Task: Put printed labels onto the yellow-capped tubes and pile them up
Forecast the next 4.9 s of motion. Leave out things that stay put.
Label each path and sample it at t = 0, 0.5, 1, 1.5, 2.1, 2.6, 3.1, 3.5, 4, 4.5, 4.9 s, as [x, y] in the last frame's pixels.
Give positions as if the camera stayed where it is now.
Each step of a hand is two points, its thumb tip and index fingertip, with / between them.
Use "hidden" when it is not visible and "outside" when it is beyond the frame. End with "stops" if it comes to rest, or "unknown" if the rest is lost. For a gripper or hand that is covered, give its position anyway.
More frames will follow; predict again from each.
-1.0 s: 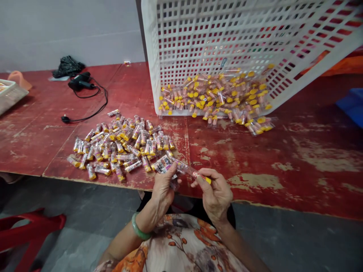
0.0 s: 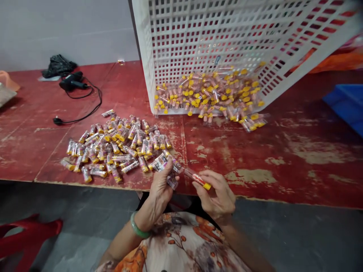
stack of printed label sleeves: [163, 163] [164, 166] [166, 166] [167, 167] [156, 157] [115, 124] [141, 156] [157, 164] [161, 168] stops
yellow-capped tube: [198, 180] [192, 179] [183, 170] [180, 168] [168, 155] hidden hidden hidden hidden hidden hidden
yellow-capped tube: hidden hidden hidden hidden hidden [206, 119] [193, 144] [175, 179] [182, 179] [191, 181] [191, 179]
left hand: [174, 159]/[171, 163] [176, 163]/[173, 164] [179, 165]/[177, 164] [180, 167]/[177, 166] [169, 156]/[165, 156] [120, 119]/[118, 122] [142, 148]/[146, 152] [165, 168]/[161, 163] [169, 169]/[165, 162] [170, 163]/[166, 163] [171, 164]/[168, 163]
right hand: [198, 184]/[202, 178] [192, 185]/[195, 180] [192, 183]/[187, 174] [189, 178]/[184, 173] [174, 166]/[169, 161] [206, 120]/[207, 120] unknown

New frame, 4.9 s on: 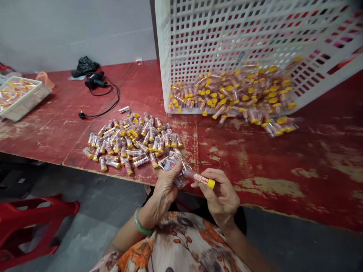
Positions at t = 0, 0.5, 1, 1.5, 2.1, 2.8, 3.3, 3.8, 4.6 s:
stack of printed label sleeves: [170, 164] [165, 170] [168, 166] [171, 170] [170, 173] [169, 173] [145, 145] [140, 144] [132, 142]
yellow-capped tube: [201, 179] [189, 180] [183, 168] [183, 166] [183, 175] [181, 172] hidden hidden hidden
left hand: [182, 162]/[179, 161] [178, 166]/[174, 164] [184, 170]/[180, 164] [187, 172]/[183, 166] [185, 177]/[183, 164] [184, 175]/[182, 165] [158, 144]/[155, 144] unknown
right hand: [202, 185]/[205, 177] [187, 184]/[193, 177] [196, 177]/[193, 170] [193, 178]/[187, 171] [188, 179]/[183, 159] [188, 177]/[183, 160] [194, 150]/[191, 140] [198, 116]/[200, 112] [209, 115]/[205, 115]

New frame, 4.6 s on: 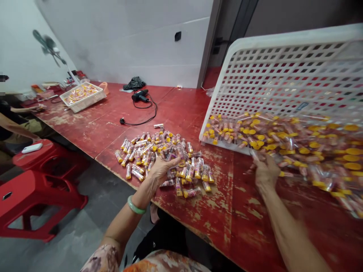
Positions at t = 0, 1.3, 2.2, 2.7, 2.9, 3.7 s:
stack of printed label sleeves: [170, 161] [205, 201] [208, 199] [206, 199] [207, 203] [203, 200]
yellow-capped tube: [257, 156] [228, 225] [236, 220] [250, 243] [250, 241] [228, 221]
left hand: [182, 159]/[180, 157] [222, 212]/[217, 202] [223, 207]/[215, 197] [222, 204]/[215, 198] [227, 210]/[221, 208] [221, 207]/[215, 204]
right hand: [256, 157]/[249, 155] [223, 212]/[222, 214] [234, 209]/[228, 212] [246, 245]/[244, 231] [246, 246]/[249, 231] [225, 234]/[227, 215]

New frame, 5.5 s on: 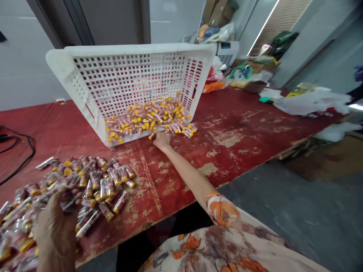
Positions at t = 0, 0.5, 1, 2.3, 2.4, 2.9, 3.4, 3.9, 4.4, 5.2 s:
stack of printed label sleeves: [69, 200] [144, 191] [142, 201] [127, 205] [126, 206] [131, 203] [38, 201] [120, 205] [125, 209] [122, 210]
yellow-capped tube: [153, 136] [173, 191] [165, 209] [141, 209] [139, 209] [138, 202] [108, 168] [90, 147] stops
yellow-capped tube: hidden hidden hidden hidden hidden hidden [166, 135] [157, 203] [149, 207] [153, 212]
left hand: [73, 190]/[70, 189] [154, 193]/[150, 190] [152, 198]/[150, 194] [138, 198]/[139, 199] [137, 198]/[139, 198] [144, 199]/[144, 198] [51, 186]/[54, 197] [131, 202]/[126, 199] [136, 204]/[133, 199] [134, 202]/[131, 199]
right hand: [152, 135]/[156, 133] [175, 187]/[172, 184] [153, 195]/[156, 198] [153, 219]/[150, 205] [155, 212]/[148, 205] [153, 206]/[145, 204] [164, 140]/[168, 137] [148, 191]/[149, 194] [141, 198]/[145, 200] [154, 215]/[147, 209]

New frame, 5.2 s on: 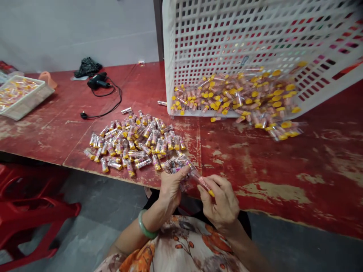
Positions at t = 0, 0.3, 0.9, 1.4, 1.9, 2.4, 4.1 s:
stack of printed label sleeves: [175, 165] [173, 166] [178, 171] [177, 169] [145, 144] [169, 158] [159, 155]
yellow-capped tube: [204, 184] [199, 182] [194, 177] [187, 166] [153, 136] [181, 154] hidden
left hand: [189, 166]/[183, 162] [187, 166]/[181, 161] [191, 171]/[187, 167] [192, 173]/[188, 169] [158, 142]/[155, 141] [182, 161]/[182, 159] [156, 145]/[157, 145]
right hand: [202, 187]/[202, 178] [198, 183]/[197, 176] [202, 180]/[196, 174] [197, 177]/[191, 170] [221, 132]/[218, 134] [181, 170]/[176, 137] unknown

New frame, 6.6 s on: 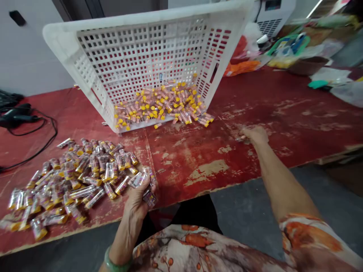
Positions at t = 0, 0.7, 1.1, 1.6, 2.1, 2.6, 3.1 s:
stack of printed label sleeves: [142, 182] [144, 178] [142, 179] [141, 180] [145, 184] [143, 184] [99, 178]
yellow-capped tube: [242, 138] [170, 179] [167, 183] [154, 178] [156, 178] [155, 178] [110, 165]
left hand: [151, 177]/[144, 174] [150, 172]/[147, 173] [151, 172]/[149, 174] [150, 174]/[151, 175] [157, 180]/[156, 179] [154, 179]/[154, 181] [121, 171]/[120, 169]
right hand: [239, 123]/[238, 124] [172, 184]/[172, 178] [169, 187]/[168, 180] [163, 188]/[157, 179] [165, 186]/[160, 184] [162, 187]/[157, 186] [174, 154]/[175, 151]

